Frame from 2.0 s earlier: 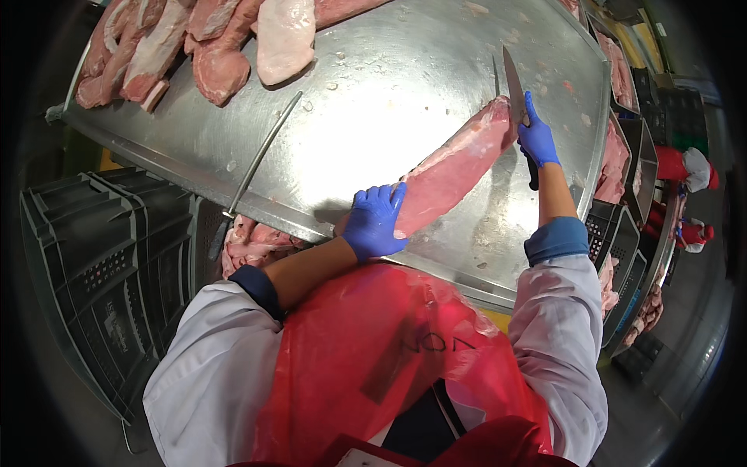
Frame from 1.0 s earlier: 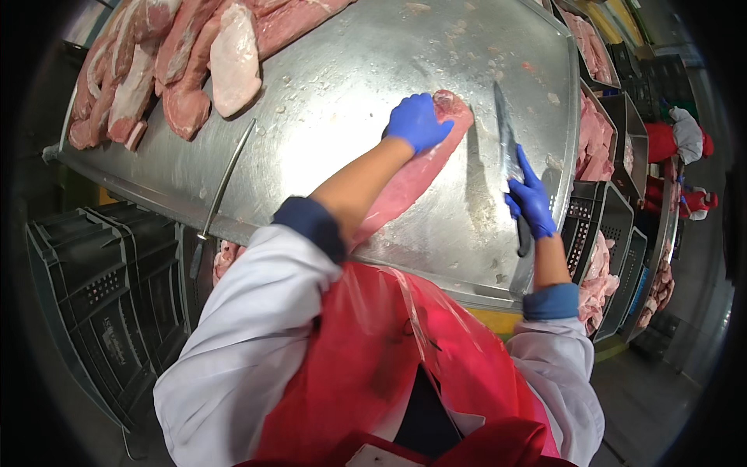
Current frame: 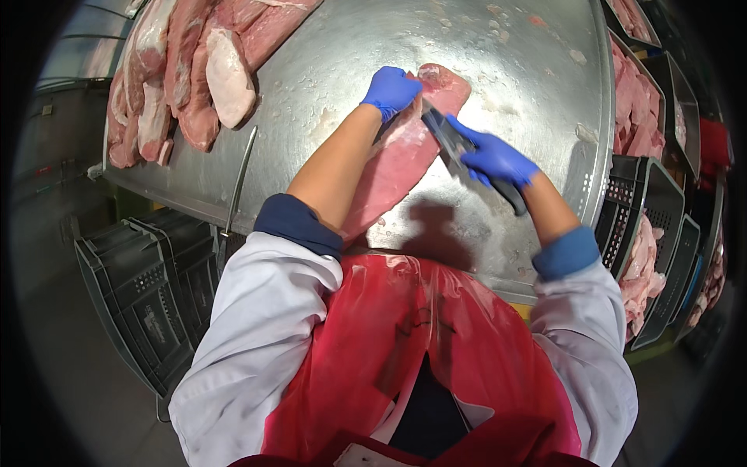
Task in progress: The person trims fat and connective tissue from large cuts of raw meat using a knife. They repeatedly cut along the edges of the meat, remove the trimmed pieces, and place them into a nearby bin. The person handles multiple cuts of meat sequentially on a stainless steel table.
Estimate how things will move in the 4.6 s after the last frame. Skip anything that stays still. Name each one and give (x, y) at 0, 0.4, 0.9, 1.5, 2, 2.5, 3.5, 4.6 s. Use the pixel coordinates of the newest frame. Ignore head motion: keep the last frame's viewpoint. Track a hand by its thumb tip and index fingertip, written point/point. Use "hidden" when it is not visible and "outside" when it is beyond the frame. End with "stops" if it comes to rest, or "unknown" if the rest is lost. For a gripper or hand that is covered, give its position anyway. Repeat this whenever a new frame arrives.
large black-handled knife: (459, 149) (451, 176) (429, 158) (386, 203) (353, 258) (358, 231) (398, 231) (549, 260)
lean pink pork loin: (397, 158) (388, 166) (351, 202) stops
long pink meat strip: hidden (406, 110) (426, 127) (375, 163) (234, 205) (160, 318) hidden hidden
short piece of pork loin: hidden hidden hidden hidden hidden hidden (288, 171) (686, 138)
left hand: (415, 85)/(409, 90) (420, 82)/(418, 89) (449, 98)/(442, 103) (414, 119)/(428, 129) (231, 229)/(242, 208) (107, 357)/(105, 347) (293, 176)/(287, 153) (691, 142)/(683, 93)
right hand: (465, 156)/(450, 119) (455, 180)/(442, 141) (425, 164)/(434, 128) (388, 207)/(389, 170) (361, 269)/(350, 228) (376, 249)/(362, 209) (412, 251)/(410, 218) (539, 291)/(546, 275)

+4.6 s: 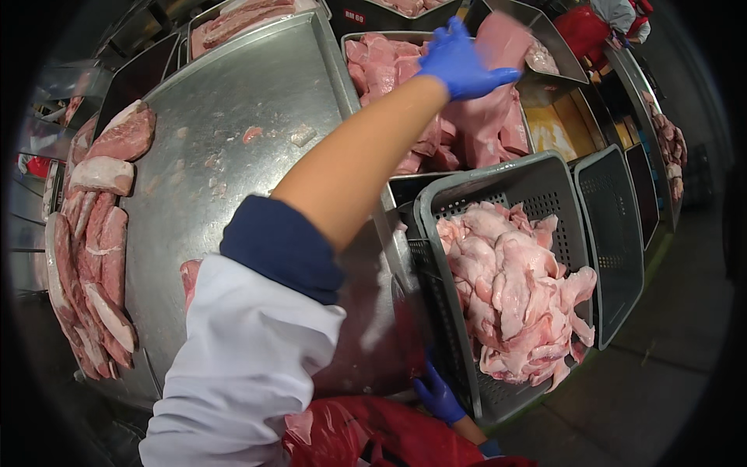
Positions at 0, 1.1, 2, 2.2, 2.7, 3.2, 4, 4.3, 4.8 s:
large black-handled knife: (414, 348) (417, 354) (359, 331) (332, 316) (352, 292) (367, 301) (350, 296) (333, 301) (317, 302)
lean pink pork loin: (190, 278) outside hidden hidden hidden hidden hidden hidden hidden
fat-covered pork loin: (70, 280) (70, 280) (70, 280) (70, 280) (70, 281) (73, 285) (119, 308) (182, 311) (189, 279)
left hand: (500, 79)/(445, 27) (506, 19)/outside (188, 332)/(175, 322) (158, 338)/(144, 336) (96, 297)/(81, 305) (96, 323)/(95, 310) (193, 350)/(181, 338) (213, 308)/(173, 283) (187, 264)/(196, 253)
right hand: (413, 386)/(421, 362) (416, 388)/(434, 354) (371, 364)/(372, 327) (340, 338)/(343, 300) (350, 313)/(364, 284) (357, 315)/(378, 289) (344, 314)/(360, 286) (329, 320)/(339, 297) (312, 326)/(320, 303)

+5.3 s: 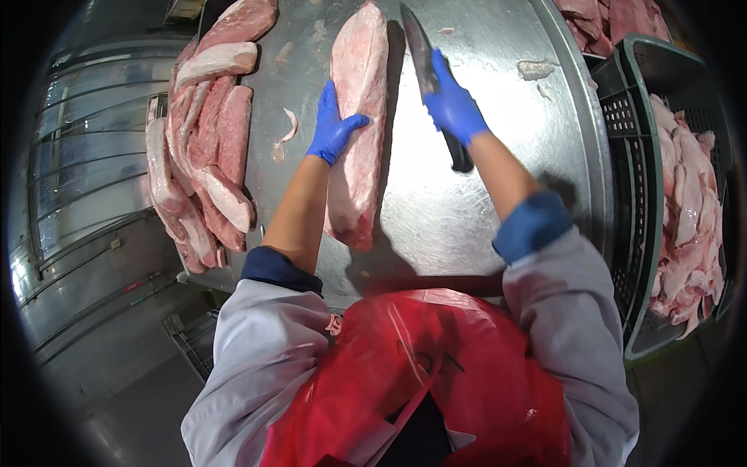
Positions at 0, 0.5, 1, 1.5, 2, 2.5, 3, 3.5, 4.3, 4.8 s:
large black-handled knife: (430, 84) (414, 61) (414, 102) (406, 146) (436, 294) (532, 306) (417, 165) (368, 257) (350, 327) (419, 126)
fat-covered pork loin: (357, 123) (362, 125) (366, 126) (368, 137) (372, 126) (371, 167) (371, 211) (357, 225) stops
long fatty meat strip: hidden hidden hidden hidden hidden (378, 123) (353, 153) (330, 170) (213, 389) (298, 339)
left hand: (364, 118)/(330, 83) (377, 119)/(337, 77) (379, 118)/(338, 77) (381, 98)/(330, 68) (400, 124)/(347, 82) (341, 154)/(346, 140) (329, 175)/(333, 166) (295, 186)/(300, 179) (178, 405)/(181, 396) (285, 344)/(274, 342)
right hand: (432, 95)/(440, 54) (404, 60)/(404, 37) (402, 111)/(407, 69) (398, 167)/(404, 120) (445, 321)/(450, 286) (520, 337)/(549, 304) (423, 189)/(422, 136) (379, 267)/(357, 235) (355, 324)/(336, 303) (416, 140)/(410, 95)

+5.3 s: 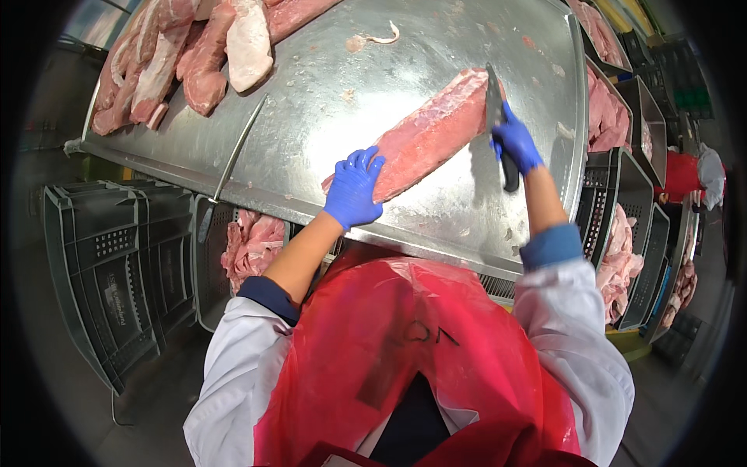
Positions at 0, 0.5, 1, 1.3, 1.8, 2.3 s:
large black-handled knife: (496, 121) (485, 110) (501, 191) (544, 146) (477, 115) (476, 137)
fat-covered pork loin: (423, 138) (427, 133) (430, 134) (448, 131) (435, 133) (435, 132)
left hand: (378, 198)/(381, 159) (371, 194)/(382, 156) (391, 184)/(383, 150) (477, 88)/(456, 82) (454, 82)/(441, 84) (461, 57)/(450, 63)
right hand: (495, 129)/(502, 102) (486, 122)/(491, 95) (512, 212)/(512, 171) (535, 160)/(553, 137) (481, 118)/(480, 91) (484, 143)/(470, 111)

